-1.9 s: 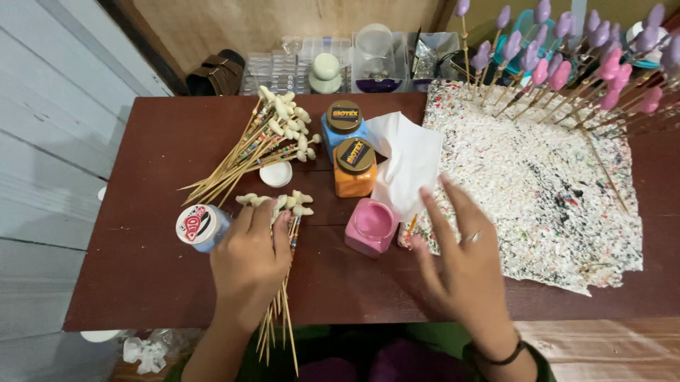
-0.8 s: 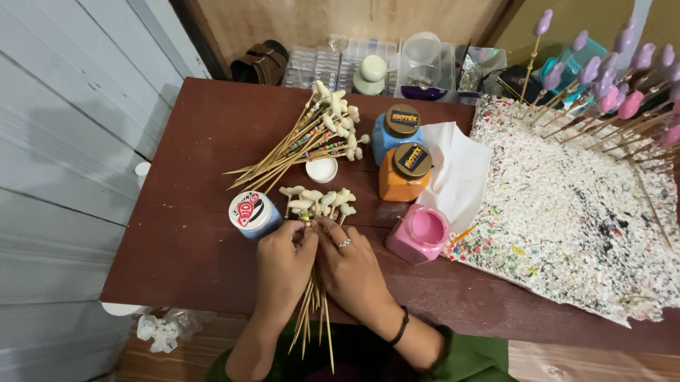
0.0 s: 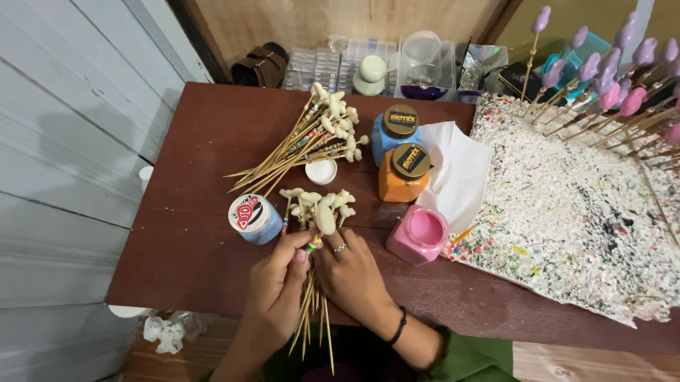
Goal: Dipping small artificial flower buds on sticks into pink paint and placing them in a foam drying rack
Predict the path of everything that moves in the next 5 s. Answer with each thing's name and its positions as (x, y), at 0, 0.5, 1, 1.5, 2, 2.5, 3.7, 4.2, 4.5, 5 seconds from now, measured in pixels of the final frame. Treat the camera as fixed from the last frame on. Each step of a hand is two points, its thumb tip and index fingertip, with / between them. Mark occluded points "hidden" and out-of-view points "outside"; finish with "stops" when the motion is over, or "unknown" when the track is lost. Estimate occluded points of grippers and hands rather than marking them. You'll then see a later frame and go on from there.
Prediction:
flower bud on a beaded wooden stick: (314, 244) (365, 250) (401, 226) (426, 231) hidden hidden (407, 226) (410, 240) (415, 249) (412, 251)
left hand: (304, 257)/(321, 238) (346, 274)/(360, 239) (370, 251)/(388, 214) (404, 250)/(408, 229) (412, 247)/(411, 249) (416, 243)/(413, 247) (377, 252)/(387, 231) (395, 254)/(401, 239) (404, 265)/(410, 265) (398, 274)/(402, 245)
right hand: (318, 262)/(315, 236) (320, 267)/(314, 231) (356, 298)/(356, 271) (423, 275)/(451, 244) stops

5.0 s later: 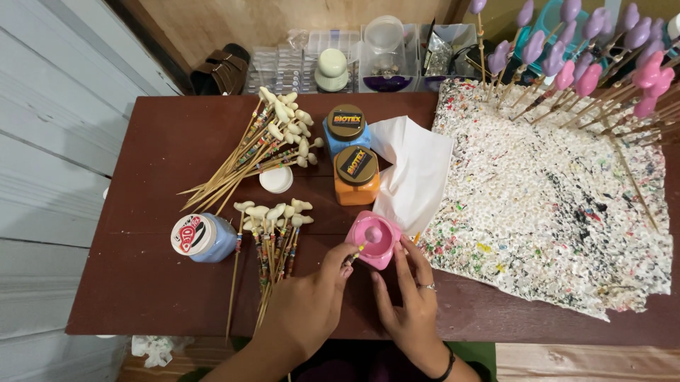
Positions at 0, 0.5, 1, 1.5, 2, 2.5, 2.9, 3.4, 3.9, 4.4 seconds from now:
left hand: (345, 276)/(347, 245) (342, 283)/(352, 256) (337, 288)/(353, 254) (334, 287)/(349, 255) (336, 284)/(348, 254) (335, 286)/(353, 257) (337, 282)/(352, 253) (332, 280)/(344, 251) (335, 280)/(349, 253) (336, 284)/(351, 256)

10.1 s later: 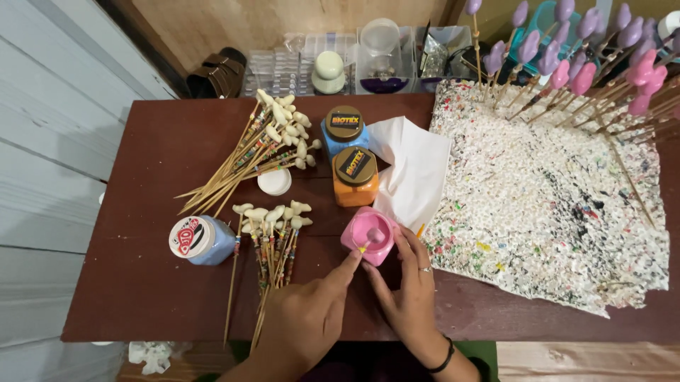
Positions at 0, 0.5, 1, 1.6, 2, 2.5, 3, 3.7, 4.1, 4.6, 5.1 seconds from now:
left hand: (338, 285)/(355, 253) (340, 285)/(356, 255) (339, 288)/(356, 256) (336, 282)/(349, 251) (336, 288)/(352, 254) (336, 283)/(351, 251) (343, 284)/(348, 250) (340, 295)/(348, 264) (337, 296)/(343, 264) (337, 280)/(352, 246) (338, 300)/(350, 268)

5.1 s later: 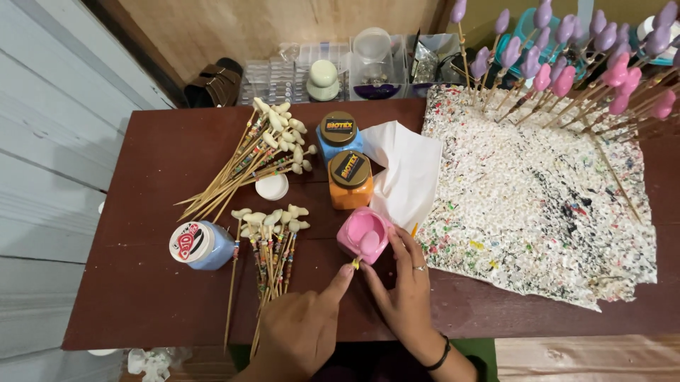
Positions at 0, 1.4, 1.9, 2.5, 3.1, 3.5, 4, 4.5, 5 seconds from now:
flower bud on a beaded wooden stick: (355, 264) (454, 305) (462, 296) (441, 302) (452, 317) (459, 322) (517, 265) (522, 218) (477, 288)
left hand: (333, 300)/(344, 268) (338, 356)/(347, 350) (381, 323)/(384, 297) (404, 258)/(394, 234) (412, 248)/(398, 229) (413, 243)/(407, 244) (419, 248)/(411, 235) (415, 250)/(411, 233) (409, 255)/(407, 239)
right hand: (364, 268)/(390, 230) (448, 325)/(434, 313) (467, 312)/(454, 315) (450, 316)/(454, 327) (457, 317)/(475, 346) (463, 334)/(480, 349) (526, 264)/(512, 269) (528, 224)/(510, 228) (483, 306)/(490, 313)

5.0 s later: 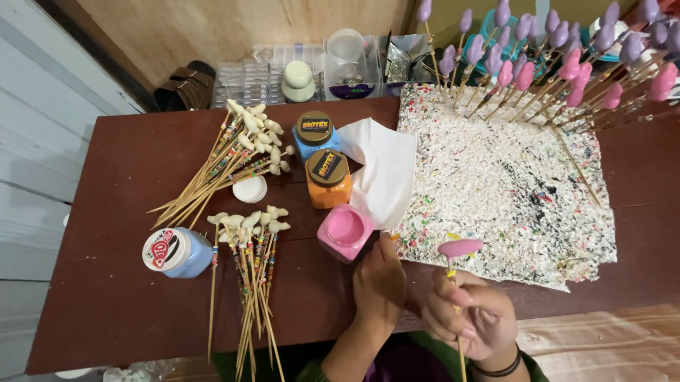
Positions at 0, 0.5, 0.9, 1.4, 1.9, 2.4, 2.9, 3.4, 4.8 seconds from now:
flower bud on a beaded wooden stick: (453, 281) (462, 303) (462, 313) (459, 319) (459, 321) (457, 320) (470, 283) (473, 262) (539, 152)
thin yellow-orange tool: (393, 238) (391, 258) (418, 306) (419, 314) (421, 317) (414, 322) (378, 315) (387, 272) (423, 227)
left hand: (388, 254)/(385, 238) (401, 276)/(401, 277) (387, 314)/(388, 298) (384, 316)/(388, 311) (385, 321)/(386, 314) (381, 333)/(382, 319) (352, 337)/(356, 319) (390, 291)/(386, 274) (425, 239)/(426, 225)
right hand: (459, 299)/(466, 304) (468, 324)/(478, 327) (473, 332)/(480, 340) (472, 340)/(482, 348) (472, 336)/(481, 349) (470, 339)/(480, 349) (467, 292)/(452, 285) (460, 274)/(460, 257) (529, 157)/(531, 151)

